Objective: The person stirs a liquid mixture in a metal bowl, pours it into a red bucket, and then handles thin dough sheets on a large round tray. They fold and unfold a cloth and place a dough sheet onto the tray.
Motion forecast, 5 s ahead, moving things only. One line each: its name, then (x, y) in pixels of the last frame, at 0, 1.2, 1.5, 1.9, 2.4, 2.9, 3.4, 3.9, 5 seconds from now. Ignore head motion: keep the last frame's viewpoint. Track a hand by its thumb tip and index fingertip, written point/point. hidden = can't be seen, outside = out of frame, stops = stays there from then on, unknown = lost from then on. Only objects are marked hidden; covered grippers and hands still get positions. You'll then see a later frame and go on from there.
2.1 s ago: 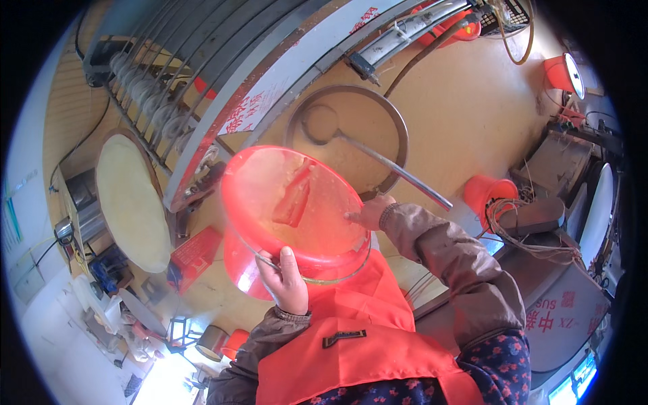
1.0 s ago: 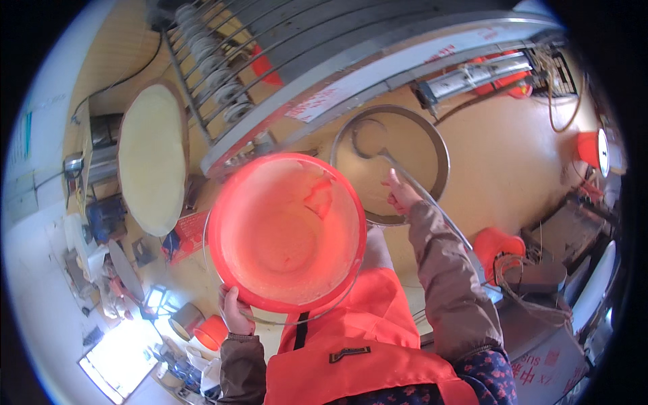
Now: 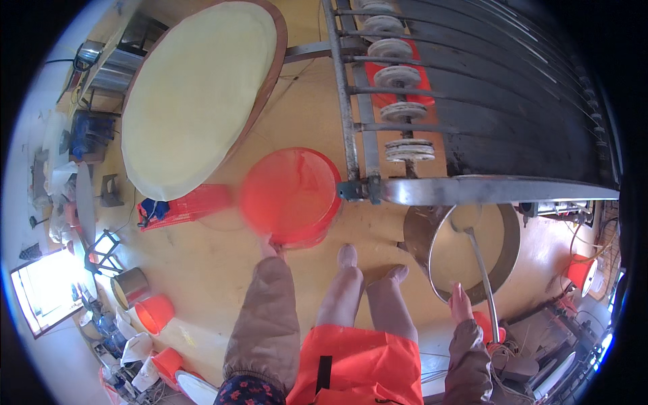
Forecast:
red plastic bucket: (292, 197) (340, 224) stops
long-handled metal ladle: (478, 255) (478, 255) (468, 263) (457, 252) (420, 278) (457, 258) (417, 257) (445, 239) (438, 235)
left hand: (267, 230)/(271, 231) (448, 317)/(448, 314) (473, 308)/(471, 308) (464, 300)/(464, 311) (428, 298)/(424, 305) (469, 294)/(464, 303) (428, 295)/(424, 304) (443, 282)/(438, 278) (443, 273)/(436, 272)
right hand: (456, 282)/(448, 283) (483, 316)/(501, 296) (480, 324)/(486, 310) (475, 331)/(484, 308) (454, 318)/(454, 312) (475, 329)/(487, 312) (490, 355)/(490, 341) (496, 354)/(495, 340) (490, 355)/(490, 340)

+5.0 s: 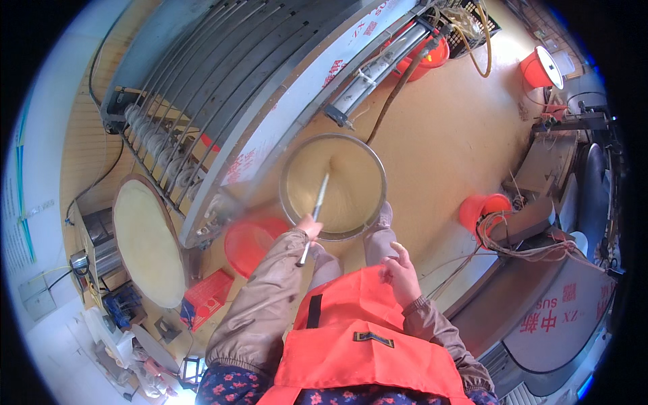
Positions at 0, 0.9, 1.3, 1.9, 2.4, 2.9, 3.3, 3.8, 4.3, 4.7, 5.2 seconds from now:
long-handled metal ladle: (320, 197) (310, 197) (312, 230) (329, 245) (329, 243) (332, 239) (332, 238) stops
left hand: (321, 225)/(317, 228) (306, 231)/(304, 234) (318, 254)/(312, 257) (321, 278)/(321, 278) (322, 285)/(319, 283) stops
right hand: (386, 260)/(391, 243) (390, 262)/(394, 247) (393, 265)/(396, 252) (390, 266)/(394, 253) (380, 243)/(380, 228) (362, 189)/(357, 177) (360, 185)/(356, 178) (356, 184)/(356, 181) (356, 183)/(356, 184) (359, 187)/(356, 189) (357, 194)/(359, 195)

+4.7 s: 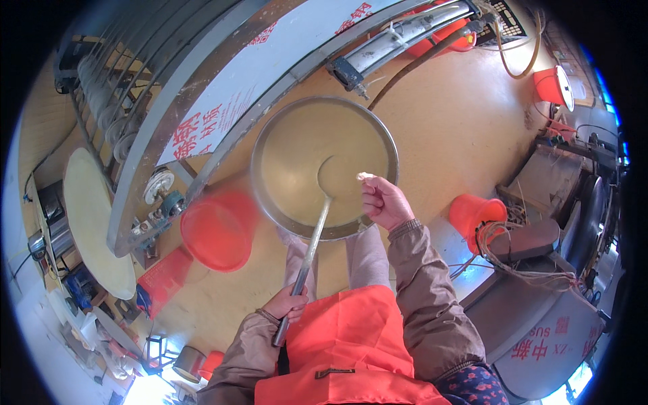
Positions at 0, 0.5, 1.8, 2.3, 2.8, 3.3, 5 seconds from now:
long-handled metal ladle: (318, 231) (318, 231) (319, 229) (316, 229) (273, 196) (336, 237) (286, 203)
left hand: (308, 300)/(304, 296) (308, 302)/(303, 297) (308, 299)/(303, 297) (306, 304)/(302, 303) (256, 258)/(251, 252) (344, 252)/(332, 257) (293, 232)/(290, 235)
right hand: (368, 178)/(363, 180) (365, 188)/(366, 189) (426, 187)/(424, 175) (358, 204)/(364, 184) (357, 234)/(359, 219) (395, 239)/(394, 224) (399, 252)/(397, 238)

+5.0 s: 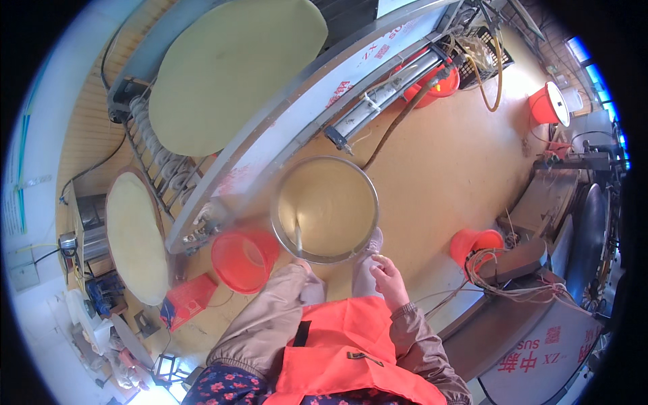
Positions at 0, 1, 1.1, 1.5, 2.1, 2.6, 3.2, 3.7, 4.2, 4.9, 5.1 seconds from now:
long-handled metal ladle: (298, 236) (299, 237) (311, 248) (333, 239) (307, 242) (325, 230) (309, 239) (314, 254) (283, 244) (300, 234) (301, 234)
left hand: (302, 259)/(300, 262) (303, 256)/(301, 261) (319, 264)/(317, 270) (335, 252)/(328, 255) (311, 259)/(309, 260) (321, 251)/(315, 254) (312, 254)/(312, 257) (307, 285)/(300, 287) (264, 312)/(256, 309) (279, 296)/(275, 291) (282, 297)/(278, 292)
right hand: (372, 267)/(372, 258) (372, 275)/(371, 266) (376, 275)/(375, 265) (381, 271)/(378, 262) (382, 275)/(380, 265) (385, 275)/(383, 266) (385, 283)/(383, 275) (378, 287)/(376, 277) (355, 291)/(356, 278) (349, 272)/(357, 249) (345, 271)/(353, 249)

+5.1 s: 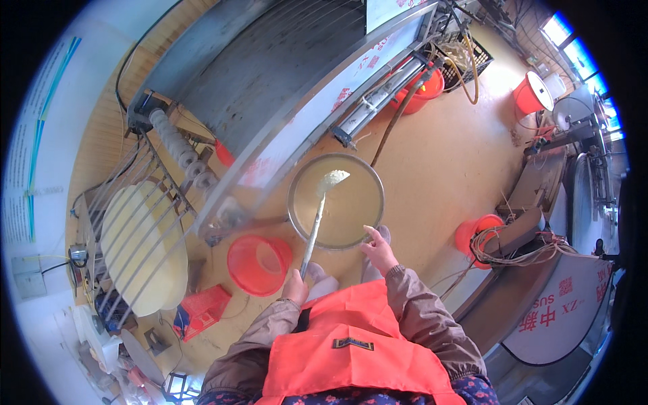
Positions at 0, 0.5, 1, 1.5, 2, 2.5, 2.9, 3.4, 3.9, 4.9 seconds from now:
long-handled metal ladle: (317, 221) (315, 226) (313, 238) (302, 237) (300, 246) (303, 243) (295, 238) (302, 231) (304, 213) (311, 210)
left hand: (302, 282)/(298, 278) (311, 285)/(306, 284) (293, 301)/(291, 300) (282, 303)/(279, 301) (272, 316)/(268, 313) (275, 310)/(270, 306) (272, 301)/(267, 296) (285, 280)/(281, 276) (300, 234)/(298, 237) (303, 226)/(304, 226)
right hand: (360, 247)/(365, 228) (354, 250)/(355, 225) (363, 222)/(349, 197) (363, 222)/(354, 197) (362, 206)/(351, 190) (348, 198)/(339, 197) (363, 190)/(358, 186) (363, 233)/(362, 221) (372, 251)/(369, 238) (391, 247)/(386, 235)

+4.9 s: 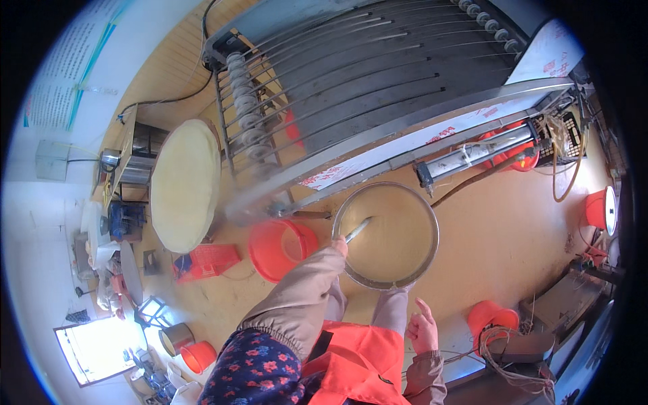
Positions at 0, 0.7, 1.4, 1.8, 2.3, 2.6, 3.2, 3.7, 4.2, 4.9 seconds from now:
long-handled metal ladle: (356, 231) (385, 269) (355, 255) (375, 280) (344, 266) (348, 250) (363, 250) (356, 271) (333, 286) (262, 276)
left hand: (341, 243)/(342, 243) (387, 283)/(381, 284) (352, 273)/(348, 275) (376, 291)/(365, 288) (317, 311)/(312, 309) (301, 301)/(297, 295) (322, 289)/(321, 284) (329, 307)/(326, 306) (315, 317)/(311, 317) (267, 295)/(260, 300)
right hand: (414, 317)/(417, 300) (421, 319)/(423, 302) (423, 326)/(424, 311) (418, 328)/(420, 311) (388, 328)/(391, 309) (384, 324)/(388, 305) (388, 323)/(391, 304) (383, 319)/(386, 302) (389, 308)/(394, 292) (332, 308)/(338, 296)

